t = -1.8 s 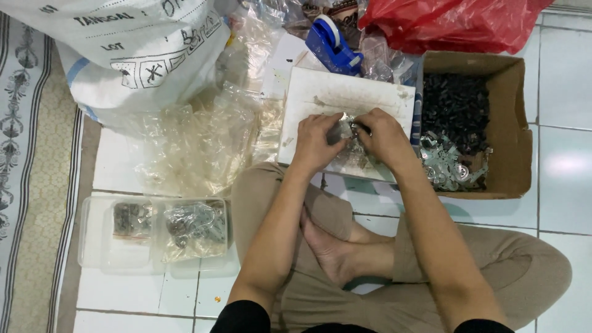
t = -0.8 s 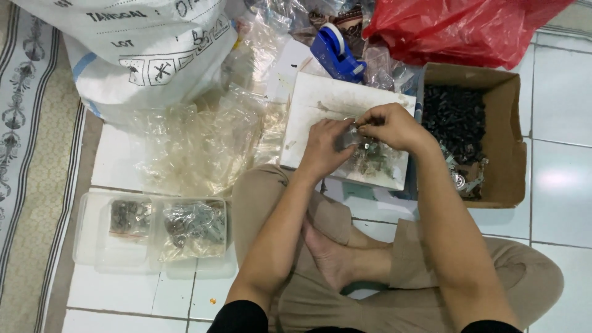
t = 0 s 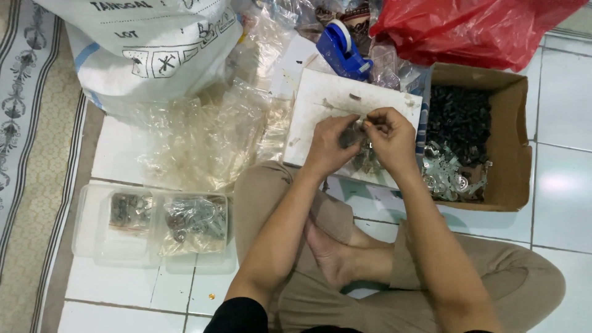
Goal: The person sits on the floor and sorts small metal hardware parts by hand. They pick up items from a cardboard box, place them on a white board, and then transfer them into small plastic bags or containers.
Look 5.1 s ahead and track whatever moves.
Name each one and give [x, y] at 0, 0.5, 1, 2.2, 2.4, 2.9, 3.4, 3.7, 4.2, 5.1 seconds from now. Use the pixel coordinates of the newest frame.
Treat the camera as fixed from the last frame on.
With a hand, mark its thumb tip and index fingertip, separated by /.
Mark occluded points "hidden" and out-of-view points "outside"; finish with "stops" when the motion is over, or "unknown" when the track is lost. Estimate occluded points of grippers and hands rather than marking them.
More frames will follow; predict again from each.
small clear plastic bag of metal parts: [351, 135] [334, 122] [341, 128] [345, 126] [342, 127] [343, 128] [344, 125] [346, 126] [341, 127] [334, 121]
small silver metal bracket: hidden hidden hidden [362, 102] [355, 109] [354, 120] hidden hidden hidden hidden
left hand: [361, 144]/[359, 117] [351, 128]/[341, 102] [355, 135]/[348, 109] [359, 134]/[352, 109] [359, 132]/[352, 108] [356, 135]/[351, 110] [359, 131]/[352, 104] [357, 135]/[351, 108] [356, 131]/[349, 108] [349, 123]/[340, 102]
right hand: [368, 124]/[370, 115] [364, 117]/[363, 93] [360, 142]/[354, 132] [365, 106]/[371, 99] [359, 113]/[362, 106] [366, 122]/[368, 118] [363, 117]/[368, 100] [362, 116]/[368, 99] [359, 144]/[366, 127] [344, 146]/[359, 105]

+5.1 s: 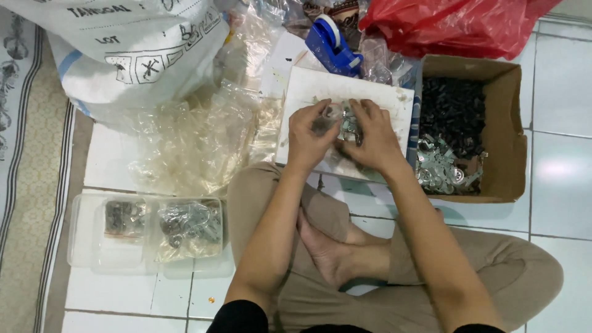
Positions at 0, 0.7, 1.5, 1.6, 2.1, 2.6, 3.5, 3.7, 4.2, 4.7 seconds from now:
small clear plastic bag of metal parts: [326, 120] [331, 123] [337, 126] [334, 125] [330, 122] [333, 125] [336, 123] [318, 115] [331, 121] [333, 125]
left hand: [341, 122]/[331, 101] [341, 128]/[334, 104] [349, 134]/[343, 108] [348, 129]/[341, 107] [345, 125]/[336, 105] [347, 129]/[339, 108] [345, 129]/[339, 109] [330, 120]/[321, 99] [344, 129]/[335, 105] [344, 134]/[337, 112]
right hand: [338, 145]/[351, 103] [355, 128]/[354, 114] [348, 120]/[341, 92] [357, 110]/[349, 86] [358, 150]/[364, 125] [365, 132]/[365, 127] [356, 122]/[354, 110] [353, 127]/[356, 108] [355, 141]/[345, 129] [362, 119]/[355, 115]

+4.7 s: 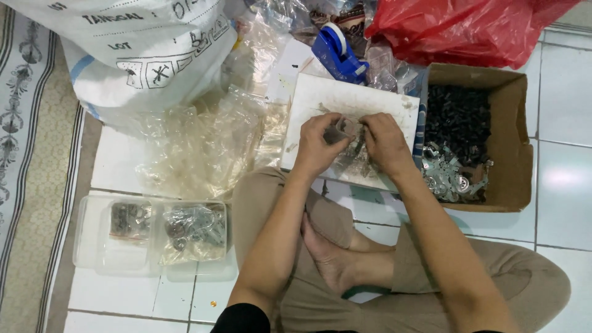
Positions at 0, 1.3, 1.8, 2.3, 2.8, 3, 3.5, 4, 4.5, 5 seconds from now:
right hand: [367, 126]/[360, 122] [344, 145]/[342, 140] [362, 137]/[363, 115] [356, 119]/[353, 82] [365, 151]/[371, 137] [365, 149]/[366, 138] [379, 128]/[373, 123] [376, 142]/[379, 126] [366, 155]/[368, 143] [381, 137]/[381, 131]

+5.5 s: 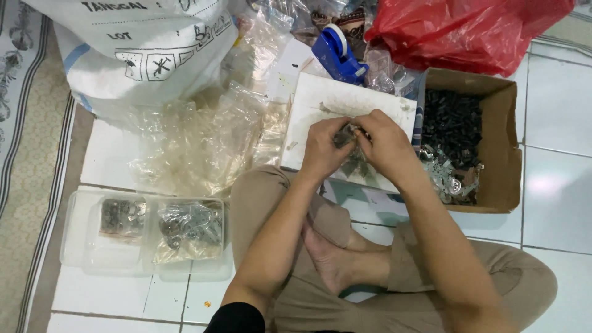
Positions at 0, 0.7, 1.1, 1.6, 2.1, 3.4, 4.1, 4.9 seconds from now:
small clear plastic bag of metal parts: [344, 135] [341, 132] [342, 133] [342, 132] [346, 134] [342, 132] [341, 135] [332, 129]
left hand: [357, 140]/[352, 120] [355, 136]/[349, 118] [354, 137]/[349, 119] [357, 137]/[352, 119] [360, 138]/[353, 120] [357, 138]/[347, 119] [353, 139]/[347, 120] [346, 131]/[339, 115]
right hand: [358, 130]/[351, 122] [369, 149]/[365, 134] [368, 148]/[367, 127] [357, 128]/[366, 102] [372, 158]/[379, 141] [372, 170]/[393, 137] [374, 135]/[390, 111] [360, 149]/[365, 143]

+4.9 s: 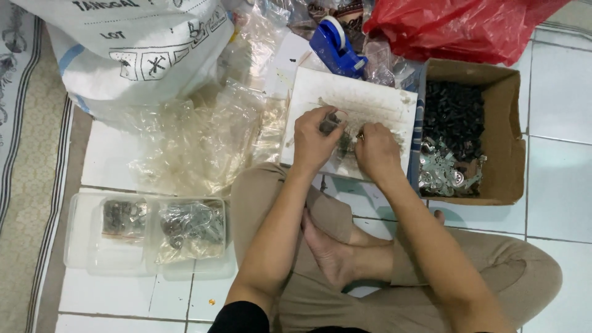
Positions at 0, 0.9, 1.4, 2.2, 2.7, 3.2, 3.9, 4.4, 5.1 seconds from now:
small clear plastic bag of metal parts: [330, 123] [345, 129] [343, 131] [358, 135] [338, 142] [354, 140] [356, 139] [349, 140] [320, 149]
left hand: [344, 125]/[337, 109] [358, 136]/[353, 118] [353, 136]/[351, 113] [353, 138]/[360, 117] [334, 136]/[330, 134] [341, 130]/[345, 125] [340, 135]/[340, 132] [340, 136]/[340, 132] [312, 147]/[313, 142]
right hand: [360, 143]/[365, 137] [366, 124]/[361, 98] [384, 122]/[380, 91] [368, 132]/[363, 125] [340, 159]/[345, 128] [362, 144]/[375, 126] [387, 122]/[404, 104] [344, 155]/[355, 126] [338, 136]/[347, 119]

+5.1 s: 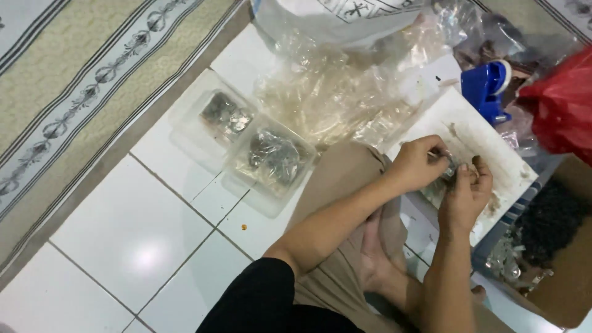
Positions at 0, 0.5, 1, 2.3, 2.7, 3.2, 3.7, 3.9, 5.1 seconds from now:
small clear plastic bag of metal parts: [448, 166] [248, 118] [227, 114] [326, 153] stops
bunch of shiny metal hardware parts: hidden hidden hidden [533, 268] [533, 268] [537, 276] [513, 251] [504, 250] [543, 258]
left hand: [444, 160]/[446, 157] [233, 122]/[232, 122] [218, 118]/[207, 119] [491, 252]/[491, 250] [500, 258]/[502, 256] [534, 264]/[540, 259] [482, 243]/[484, 240] [476, 243]/[473, 243] [540, 253]/[541, 246]
right hand: [465, 167]/[478, 158] [256, 108]/[263, 91] [293, 126]/[286, 109] [504, 263]/[499, 264] [540, 286]/[533, 277] [541, 288]/[532, 284] [501, 272]/[503, 261] [496, 267]/[488, 261] [531, 262]/[525, 256]

